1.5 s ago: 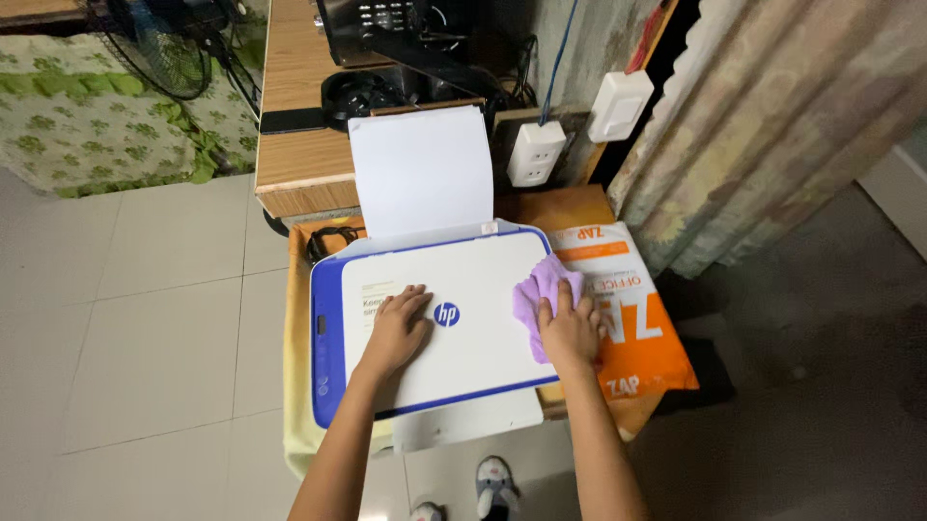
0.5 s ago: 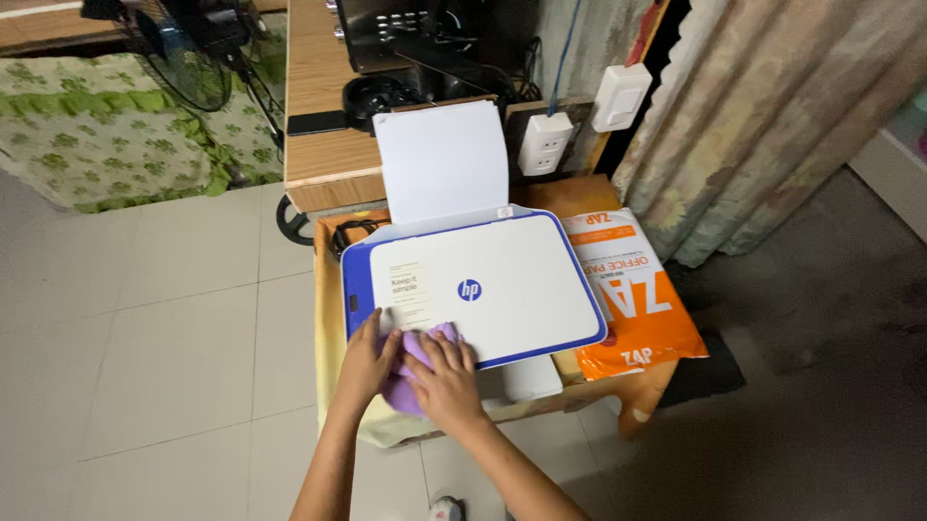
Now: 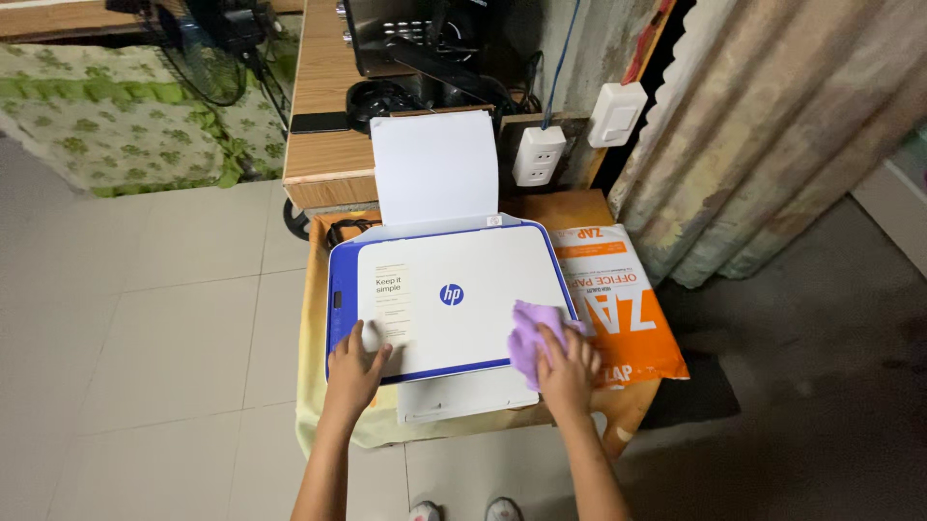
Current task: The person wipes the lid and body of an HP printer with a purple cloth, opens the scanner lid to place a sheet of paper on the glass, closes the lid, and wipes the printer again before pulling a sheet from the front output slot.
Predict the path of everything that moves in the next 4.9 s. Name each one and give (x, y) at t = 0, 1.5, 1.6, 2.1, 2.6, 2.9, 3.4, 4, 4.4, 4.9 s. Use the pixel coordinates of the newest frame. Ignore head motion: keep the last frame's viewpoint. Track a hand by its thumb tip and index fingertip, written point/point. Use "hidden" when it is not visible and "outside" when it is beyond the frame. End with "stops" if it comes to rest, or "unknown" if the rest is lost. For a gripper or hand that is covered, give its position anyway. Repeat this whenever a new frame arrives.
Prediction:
purple cloth: (537, 339) (567, 204) (561, 182) (542, 159) (539, 199) (592, 257) (603, 305) (618, 312) stops
white HP scanner lid: (458, 300) (451, 209) (449, 192) (449, 165) stops
left hand: (389, 349)/(358, 322) (387, 307)/(363, 285) (392, 310)/(366, 289) (403, 311)/(369, 292) (401, 312)/(369, 294) (400, 312)/(371, 293) (396, 310)/(371, 294) (398, 315)/(379, 298) (410, 319)/(374, 297) (403, 318)/(385, 309)
right hand: (539, 351)/(540, 326) (580, 198)/(590, 176) (573, 174)/(584, 156) (549, 143)/(561, 133) (542, 186)/(550, 180) (600, 242)/(607, 231) (593, 284)/(605, 272) (494, 327)/(506, 303) (494, 324)/(517, 296) (495, 318)/(523, 305)

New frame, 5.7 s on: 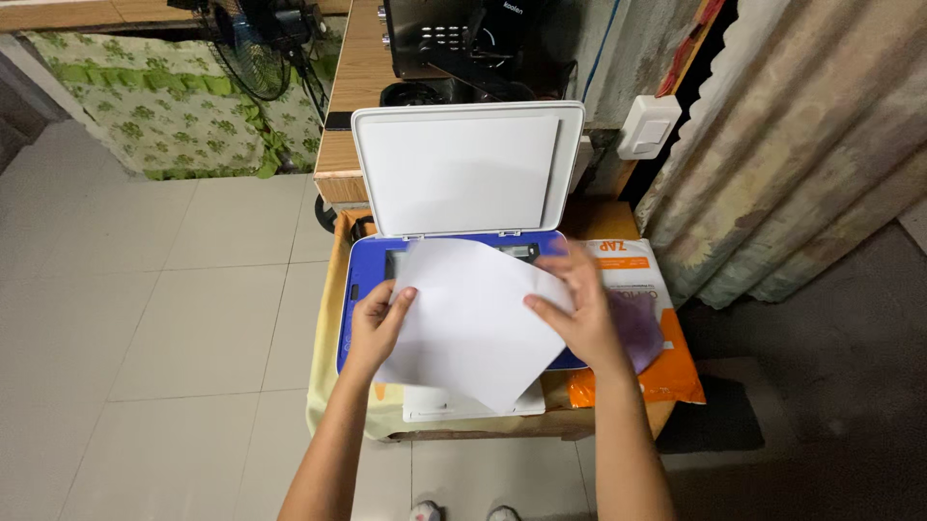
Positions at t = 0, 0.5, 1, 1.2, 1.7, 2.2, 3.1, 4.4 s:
white sheet of paper: (475, 318) (477, 315) (491, 245) (484, 267) (470, 298) stops
left hand: (412, 293)/(415, 286) (395, 294)/(402, 292) (367, 293)/(390, 294) (346, 292)/(372, 286) (428, 333)/(428, 314) (434, 341)/(432, 317) (429, 333)/(413, 305) (394, 336)/(376, 324)
right hand: (528, 302)/(550, 255) (536, 300)/(538, 297) (522, 287)/(521, 276) (477, 318)/(476, 306) (458, 351)/(468, 337) (489, 328)/(504, 303) (450, 306)/(458, 278) (486, 356)/(498, 335)

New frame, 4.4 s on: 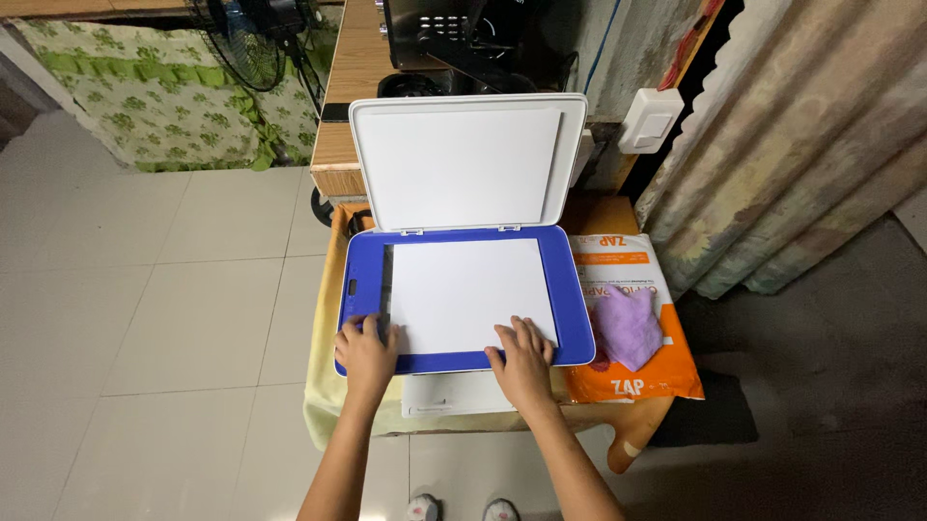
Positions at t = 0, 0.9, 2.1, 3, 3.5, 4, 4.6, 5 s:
white sheet of paper: (471, 295) (468, 294) (446, 231) (470, 296) stops
left hand: (394, 329)/(376, 317) (395, 322)/(382, 307) (394, 312)/(377, 294) (413, 328)/(395, 302) (421, 331)/(407, 305) (409, 254)/(388, 222) (401, 125)/(369, 91) (368, 149)/(372, 119)
right hand: (486, 350)/(498, 328) (471, 359)/(488, 325) (510, 289)/(503, 292) (526, 328)/(550, 309) (495, 331)/(514, 308) (510, 318)/(532, 295) stops

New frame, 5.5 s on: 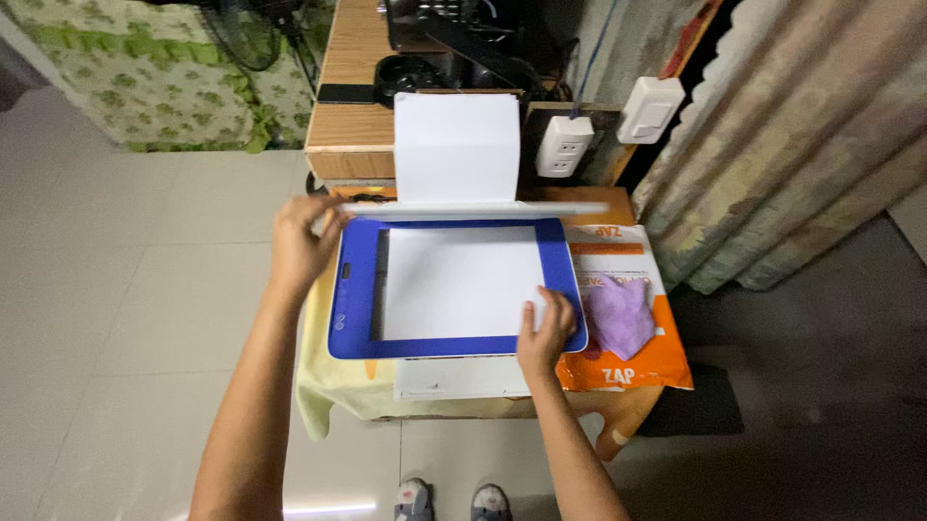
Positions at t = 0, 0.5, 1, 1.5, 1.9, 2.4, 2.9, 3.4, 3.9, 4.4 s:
purple cloth: (618, 314) (618, 314) (618, 314) (621, 299) (609, 247) (533, 293) (524, 294) (490, 287) (434, 276) (459, 212)
white HP scanner lid: (466, 210) (466, 271) stops
left hand: (349, 213)/(343, 197) (362, 331)/(364, 314) (365, 347)/(366, 332) (355, 291)/(348, 276) (363, 286)/(347, 270) (367, 291)/(349, 274) (374, 290)/(357, 270) (480, 267)/(482, 257) (424, 210)/(419, 202) (369, 202)/(372, 187)
right hand: (528, 305)/(543, 291) (583, 315)/(594, 303) (593, 319)/(601, 314) (603, 318)/(619, 313) (626, 264)/(651, 251) (563, 294)/(590, 270) (561, 282)/(569, 277) (538, 239)/(538, 238) (521, 269)/(533, 256) (566, 223)/(572, 207)

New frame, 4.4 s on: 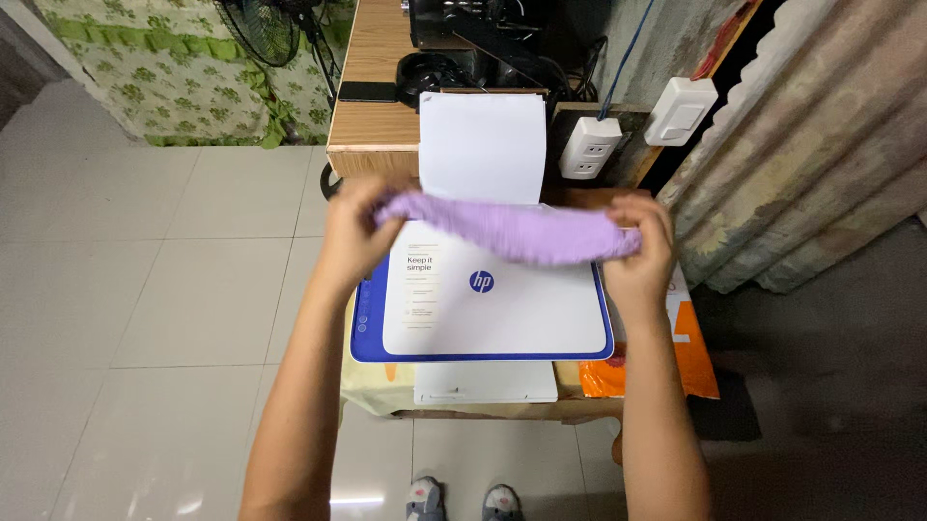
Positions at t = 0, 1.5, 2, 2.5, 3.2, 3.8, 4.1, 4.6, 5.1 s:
purple cloth: (507, 232) (496, 291) (501, 286) (498, 291) (516, 311) (482, 311) (486, 313) (528, 294) (520, 317)
left hand: (402, 210)/(406, 195) (435, 281)/(425, 258) (475, 290)/(462, 259) (429, 275)/(409, 244) (487, 302)/(489, 283) (465, 280)/(452, 268) (462, 275)/(465, 252) (486, 288)/(483, 252) (482, 274)/(475, 269)
right hand: (604, 235)/(613, 220) (550, 284)/(556, 269) (496, 289)/(504, 262) (554, 292)/(573, 287) (570, 294)/(579, 272) (495, 327)/(509, 309) (522, 304)/(521, 284) (559, 297)/(570, 262) (560, 277)/(563, 276)

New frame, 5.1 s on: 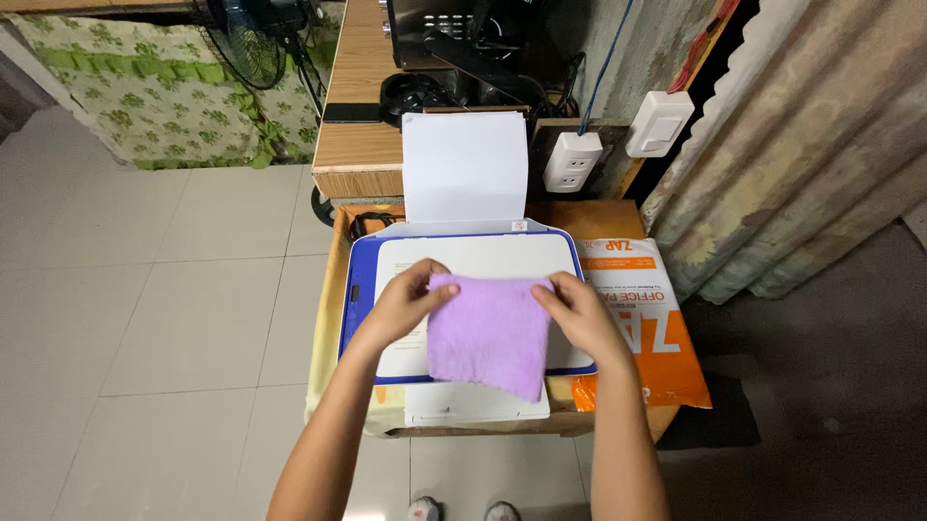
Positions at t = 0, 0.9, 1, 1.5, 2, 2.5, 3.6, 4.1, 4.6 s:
purple cloth: (488, 333) (470, 309) (469, 309) (472, 306) (469, 307) (472, 299) stops
left hand: (457, 291)/(452, 286) (455, 355)/(466, 331) (455, 344)/(456, 331) (475, 338)/(476, 317) (457, 313)/(460, 299) (446, 316)/(453, 305) (441, 272)/(424, 266) (434, 274)/(421, 249) (431, 285)/(420, 263)
right hand: (536, 292)/(540, 290) (505, 330)/(507, 308) (503, 332)/(509, 314) (508, 303)/(519, 287) (496, 283)/(507, 259) (500, 280)/(515, 253) (504, 265)/(507, 247) (502, 294)/(500, 274) (501, 303)/(515, 272)

